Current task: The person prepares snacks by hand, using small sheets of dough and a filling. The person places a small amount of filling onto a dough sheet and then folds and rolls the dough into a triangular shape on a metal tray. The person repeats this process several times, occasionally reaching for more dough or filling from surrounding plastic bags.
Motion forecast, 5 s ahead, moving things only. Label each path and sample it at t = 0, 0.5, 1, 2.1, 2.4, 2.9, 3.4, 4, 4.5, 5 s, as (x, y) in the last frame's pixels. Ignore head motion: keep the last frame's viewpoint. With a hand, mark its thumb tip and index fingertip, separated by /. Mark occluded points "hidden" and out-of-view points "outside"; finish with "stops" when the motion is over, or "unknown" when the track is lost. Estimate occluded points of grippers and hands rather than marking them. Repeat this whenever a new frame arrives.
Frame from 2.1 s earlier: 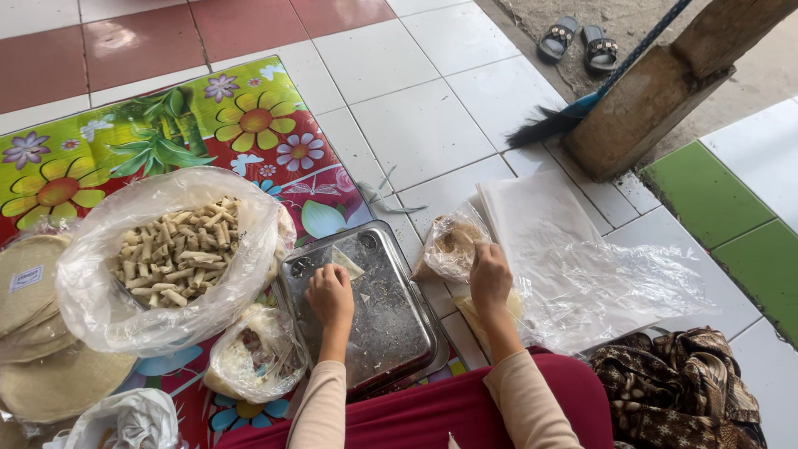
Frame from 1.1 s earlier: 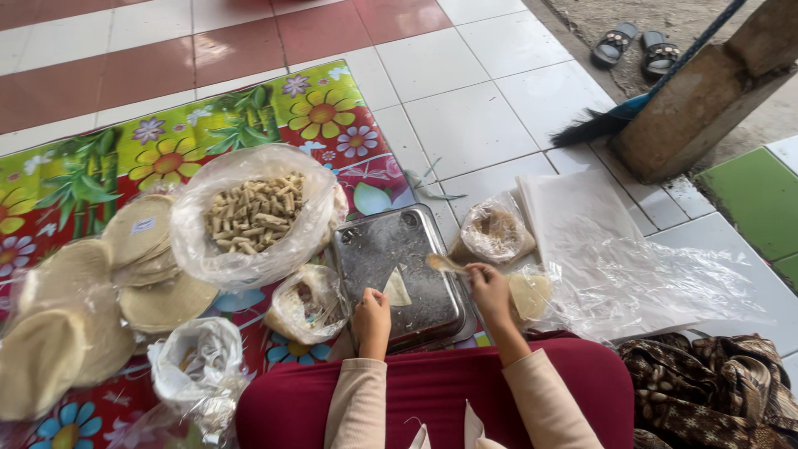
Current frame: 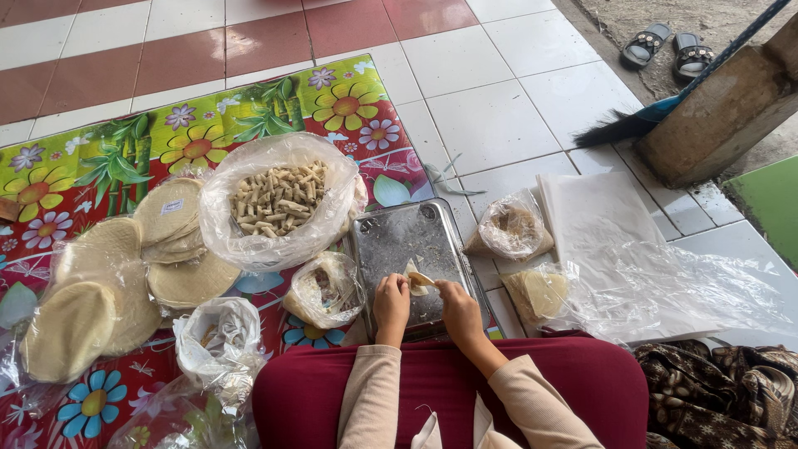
small spoon: (425, 281) (518, 233) stops
right hand: (444, 289)/(438, 283) (531, 248)/(530, 240) (425, 289)/(435, 283) (418, 274)/(420, 273) (413, 279)/(416, 278) (411, 271)/(416, 270) (411, 271)/(413, 272) (409, 272)/(409, 268) (410, 272)/(411, 268) (411, 261)/(416, 256)

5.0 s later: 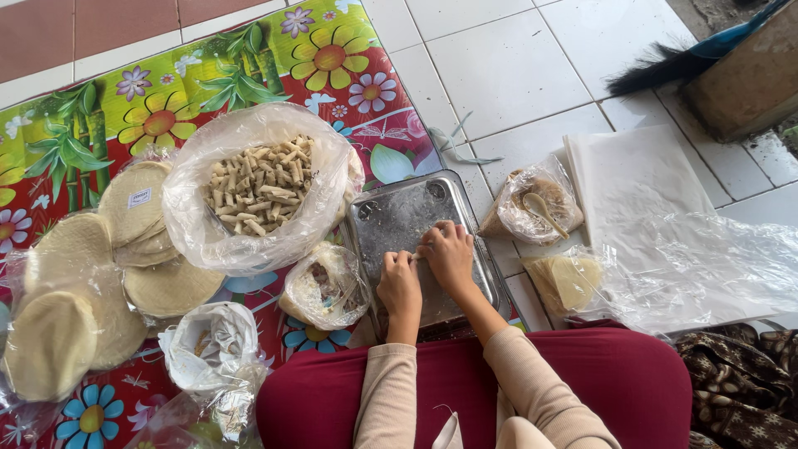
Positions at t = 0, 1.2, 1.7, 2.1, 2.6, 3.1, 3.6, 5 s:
small triangular dough sheet: (416, 254) (413, 256) (409, 255) (404, 252) (405, 249) (375, 246) (382, 249) hidden
left hand: (414, 260)/(408, 257) (407, 261)/(401, 264) (400, 255)/(404, 258) (397, 254)/(404, 253) (394, 254)/(402, 254) (369, 255)/(378, 249) (377, 251)/(384, 251) (261, 190)/(260, 187)
right hand: (421, 248)/(425, 242) (431, 278)/(419, 261) (437, 280)/(409, 250) (437, 283)/(399, 255) (446, 274)/(414, 246) (452, 255)/(428, 227) (437, 261)/(413, 247) (443, 282)/(418, 263)

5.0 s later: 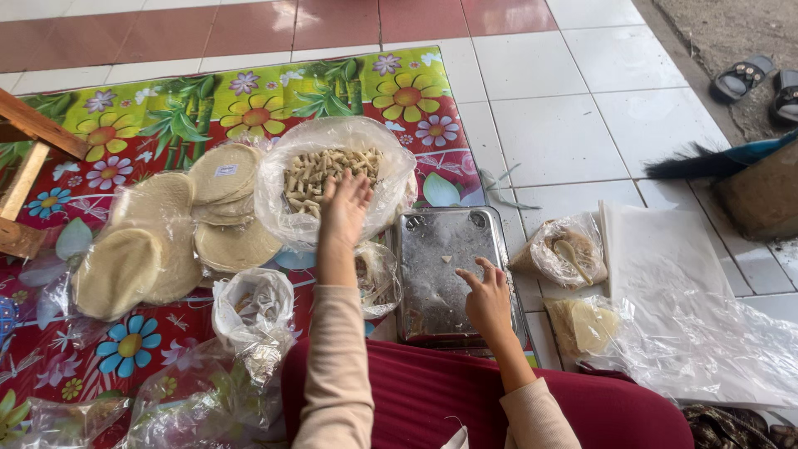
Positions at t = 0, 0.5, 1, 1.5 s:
left hand: (352, 173)/(347, 174) (331, 246)/(327, 243) (338, 249)/(337, 247) (345, 251)/(343, 249)
right hand: (479, 295)/(459, 272) (474, 290)/(459, 273) (520, 291)/(510, 279) (651, 329)/(648, 315)

